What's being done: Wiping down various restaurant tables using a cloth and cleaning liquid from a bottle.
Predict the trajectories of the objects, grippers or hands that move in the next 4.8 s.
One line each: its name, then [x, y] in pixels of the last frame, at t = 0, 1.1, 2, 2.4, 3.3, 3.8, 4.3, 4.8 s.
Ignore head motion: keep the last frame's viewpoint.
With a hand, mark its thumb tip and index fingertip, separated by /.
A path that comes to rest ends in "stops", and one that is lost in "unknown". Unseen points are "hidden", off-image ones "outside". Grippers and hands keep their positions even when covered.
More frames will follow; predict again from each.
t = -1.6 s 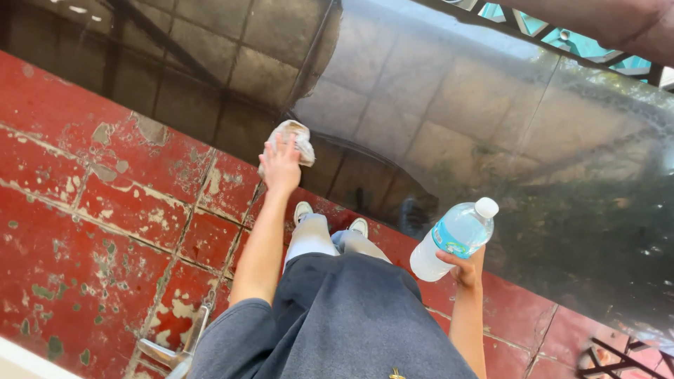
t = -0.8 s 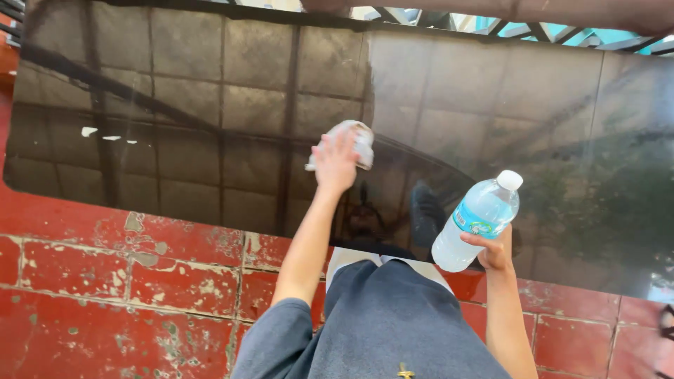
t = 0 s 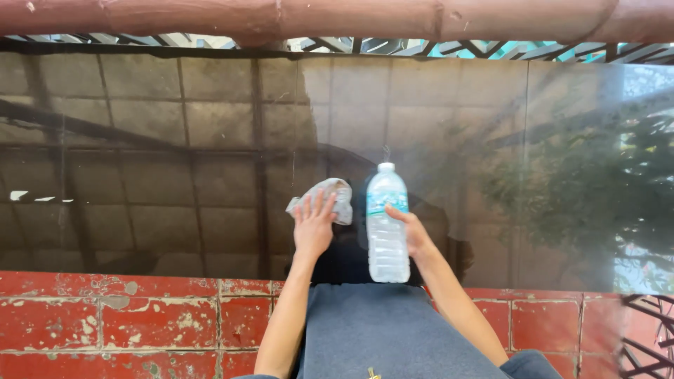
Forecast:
white cleaning cloth: [324, 201] [378, 174] [309, 73] [440, 90] [508, 93] [383, 113] [411, 238] [398, 197]
clear plastic bottle with blue label: [388, 223] [441, 211] [445, 205] [449, 195] [519, 227] [510, 250] [478, 307] [494, 342]
left hand: [333, 214]/[333, 193] [377, 190]/[387, 168] [329, 82]/[323, 64] [448, 107]/[458, 89] [520, 113]/[530, 94] [394, 127]/[394, 105] [412, 255]/[426, 239] [409, 215]/[414, 192]
right hand: [389, 208]/[378, 212] [448, 220]/[429, 192] [455, 214]/[428, 186] [459, 204]/[434, 177] [524, 242]/[506, 212] [517, 265]/[500, 230] [480, 323]/[472, 287] [496, 357]/[492, 319]

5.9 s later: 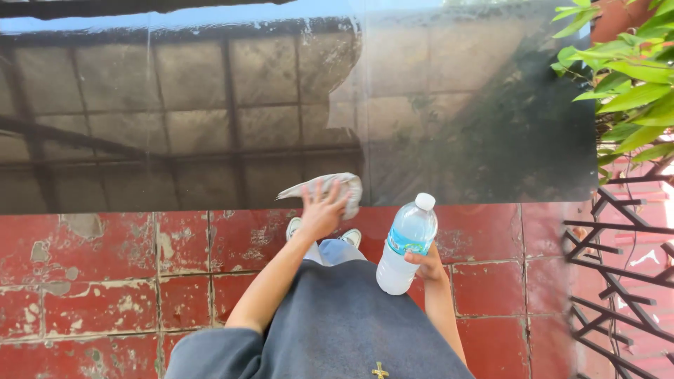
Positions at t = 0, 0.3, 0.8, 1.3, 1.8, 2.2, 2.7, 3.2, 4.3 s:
white cleaning cloth: [331, 194] [346, 131] [343, 140] [340, 51] [310, 57] [383, 3] outside [366, 14] [354, 60]
clear plastic bottle with blue label: [406, 245] [417, 245] [394, 189] [384, 118] [413, 95] [429, 77] [440, 90] [427, 105] [487, 89]
left hand: [342, 211]/[350, 193] [364, 143]/[367, 124] [357, 148]/[364, 130] [355, 72]/[350, 52] [330, 54]/[313, 34] [404, 20]/outside outside [380, 27]/[381, 8] [373, 70]/[373, 52]
right hand: [409, 257]/[398, 228] [417, 256]/[411, 223] [396, 201]/[391, 172] [387, 118]/[387, 95] [419, 99]/[403, 89] [435, 78]/[418, 69] [445, 92]/[430, 80] [433, 85]/[416, 95] [504, 69]/[485, 75]

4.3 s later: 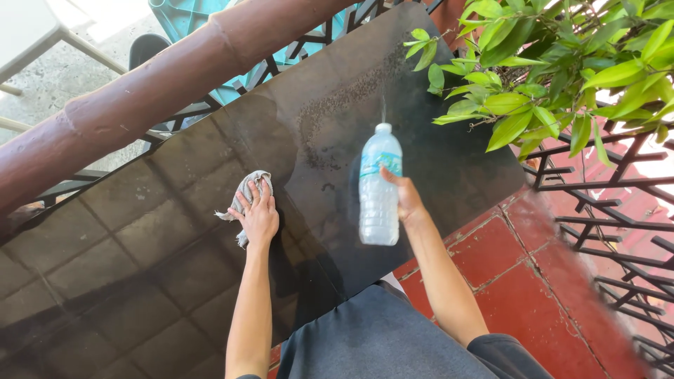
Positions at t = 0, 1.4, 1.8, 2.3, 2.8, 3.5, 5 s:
white cleaning cloth: [251, 200] [338, 133] [296, 199] [390, 218] [312, 262] [373, 268] [377, 124]
clear plastic bottle with blue label: [380, 186] [442, 219] [441, 197] [445, 244] [448, 337] [499, 302] [513, 235]
left hand: [272, 198]/[264, 180] [360, 146]/[357, 127] [312, 210]/[305, 189] [404, 238]/[408, 216] [329, 269]/[326, 249] [393, 287]/[391, 266] [398, 128]/[389, 112]
right hand: [385, 168]/[372, 169] [444, 232]/[444, 185] [449, 212]/[431, 177] [455, 260]/[433, 223] [455, 354]/[441, 310] [505, 321]/[489, 275] [520, 252]/[507, 214]

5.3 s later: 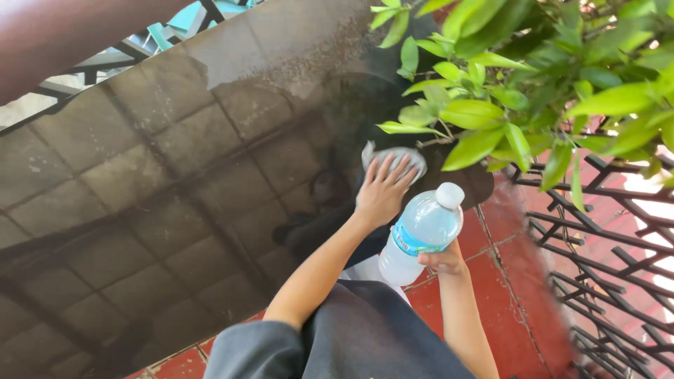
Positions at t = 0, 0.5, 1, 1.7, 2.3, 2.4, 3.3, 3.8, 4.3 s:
white cleaning cloth: [394, 164] [245, 45] [172, 90] [338, 81] [411, 73] [423, 40] [149, 175] [382, 227] [87, 370]
clear plastic bottle with blue label: [419, 236] [378, 220] [360, 183] [390, 158] [389, 146] [388, 149] [402, 254] [428, 300] [286, 346]
left hand: [405, 190]/[414, 166] [279, 44]/[257, 20] [196, 87]/[172, 67] [349, 97]/[353, 73] [417, 103]/[439, 93] [422, 47]/[437, 30] [180, 172]/[162, 155] [394, 250]/[402, 230] [95, 370]/[75, 362]
right hand: [423, 258]/[421, 207] [379, 238]/[377, 194] [363, 203]/[355, 162] [392, 177]/[390, 137] [388, 165]/[389, 127] [385, 170]/[387, 132] [411, 278]/[394, 226] [437, 324]/[416, 274] [293, 365]/[278, 318]

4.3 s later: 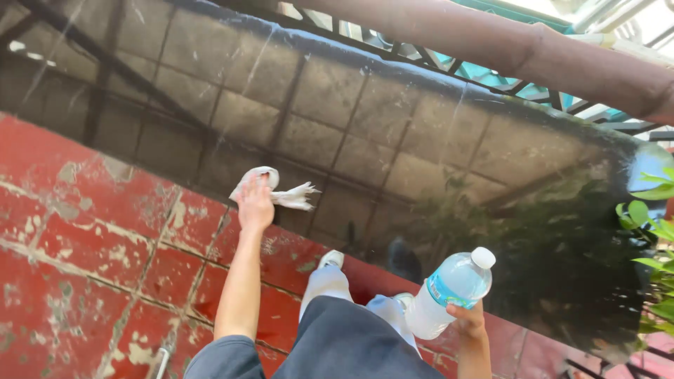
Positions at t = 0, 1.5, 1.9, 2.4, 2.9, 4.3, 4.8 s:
white cleaning cloth: [263, 185] outside outside outside outside outside outside
clear plastic bottle with blue label: [448, 293] outside outside outside outside outside outside
left hand: [268, 190]/[263, 174] outside outside outside outside outside outside
right hand: [450, 307]/[453, 270] outside outside outside outside outside outside

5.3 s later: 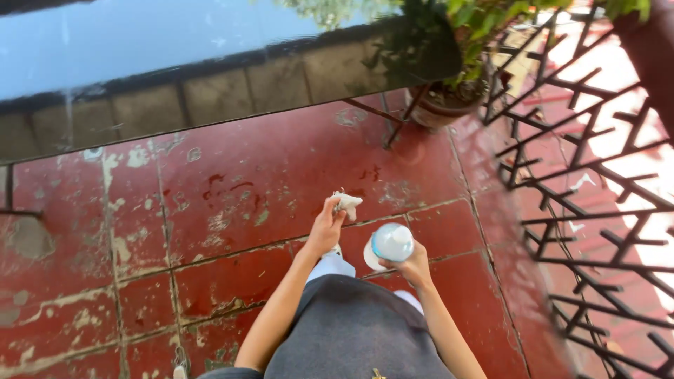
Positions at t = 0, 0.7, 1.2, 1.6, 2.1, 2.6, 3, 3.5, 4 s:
white cleaning cloth: [347, 205] [295, 122] [283, 57] [206, 60] [61, 97] [34, 82] outside outside outside
clear plastic bottle with blue label: [389, 245] [332, 121] [311, 56] [236, 56] [106, 83] [57, 67] [21, 59] [7, 65] [5, 77]
left hand: [344, 213]/[345, 202] [294, 125]/[284, 114] [293, 63]/[276, 52] [226, 67]/[200, 56] [106, 96]/[65, 80] [65, 86]/[24, 68] [9, 72]/outside outside [77, 133]/[87, 134]
right hand: [380, 262]/[388, 241] [327, 133]/[329, 115] [306, 64]/[305, 49] [230, 66]/[226, 49] [94, 98]/[91, 82] [45, 80]/[37, 57] [0, 69]/[3, 49] outside/[2, 55] [64, 121]/[97, 109]

